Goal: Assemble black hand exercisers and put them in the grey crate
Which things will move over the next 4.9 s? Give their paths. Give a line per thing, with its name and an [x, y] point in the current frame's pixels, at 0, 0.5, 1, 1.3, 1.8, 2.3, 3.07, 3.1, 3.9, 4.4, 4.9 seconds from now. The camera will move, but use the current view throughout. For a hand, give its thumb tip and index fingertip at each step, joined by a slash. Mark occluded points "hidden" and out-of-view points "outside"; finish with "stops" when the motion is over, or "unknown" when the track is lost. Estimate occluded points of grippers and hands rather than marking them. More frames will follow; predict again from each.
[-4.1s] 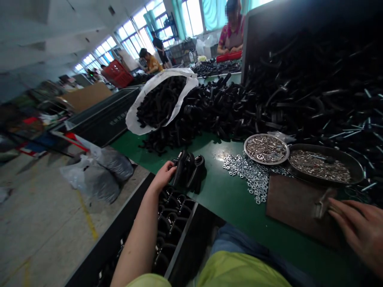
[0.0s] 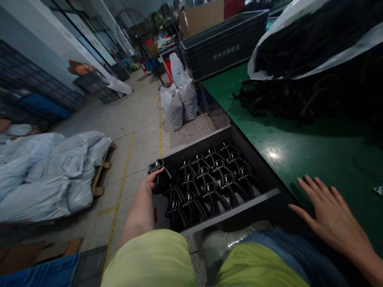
left hand: [167, 169]/[168, 174] [168, 170]/[168, 177] [276, 137]/[275, 131] outside unknown
right hand: [293, 206]/[298, 180] [293, 205]/[297, 180] [321, 228]/[314, 207] outside unknown

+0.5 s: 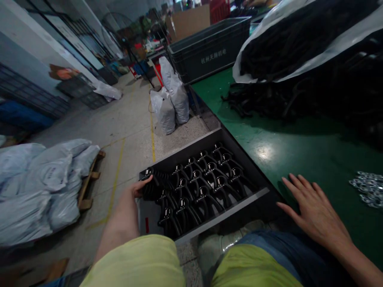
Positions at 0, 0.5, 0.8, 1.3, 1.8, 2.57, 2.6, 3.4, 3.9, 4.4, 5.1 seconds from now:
left hand: [158, 178]/[158, 185] [260, 139]/[259, 133] outside outside outside outside outside unknown
right hand: [280, 203]/[282, 178] [305, 225]/[297, 204] outside unknown

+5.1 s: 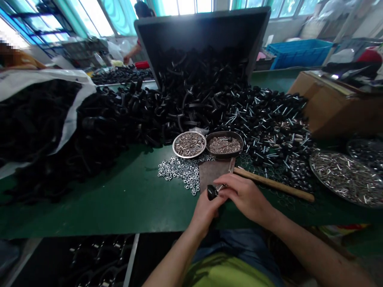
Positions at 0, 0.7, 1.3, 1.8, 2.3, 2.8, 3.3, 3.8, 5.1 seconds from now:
curved black exerciser handle: [212, 193] [209, 209] [220, 208] [220, 203] [210, 201] [212, 201] [208, 198] [205, 196] [215, 190]
metal ring fitting: [220, 188] [217, 189] [222, 184] [214, 182] [206, 179] [201, 180] [201, 180] [200, 178] [218, 177]
bolt with black knob: hidden hidden hidden hidden hidden [223, 186] [216, 189] [215, 191] hidden
left hand: [226, 192]/[220, 196] [216, 195]/[217, 205] [214, 185]/[228, 200] [226, 196]/[226, 204] [202, 180]/[212, 189] [205, 183]/[209, 187] [206, 186]/[210, 187] [205, 184]/[209, 187] [221, 200]/[212, 182]
right hand: [223, 189]/[213, 186] [255, 188]/[251, 188] [229, 194]/[228, 199] [228, 187]/[226, 193] [256, 152]/[259, 151] [230, 189]/[223, 187] [218, 191]/[215, 182] [218, 188]/[214, 182] [188, 140]/[186, 139]

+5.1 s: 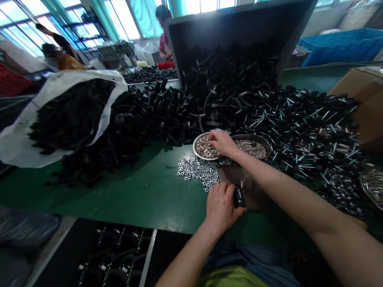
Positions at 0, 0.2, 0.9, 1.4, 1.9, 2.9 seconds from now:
curved black exerciser handle: [238, 199] [238, 198] [236, 200] [240, 198] [238, 194] [231, 201]
metal ring fitting: [242, 184] [242, 184] [243, 184] [243, 184] [243, 183] [233, 176]
small metal fastener: [209, 142] [223, 157] hidden hidden hidden hidden
small metal pin: hidden hidden hidden hidden [250, 151] [237, 182]
left hand: [245, 211]/[236, 190] [248, 212]/[236, 189] [242, 206]/[235, 191] [245, 210]/[241, 187] [247, 205]/[238, 184] [220, 179]/[231, 183]
right hand: [211, 142]/[209, 140] [224, 156]/[221, 155] [237, 192]/[234, 190] [252, 153]/[251, 153] [251, 154]/[251, 154] [239, 186]/[239, 185]

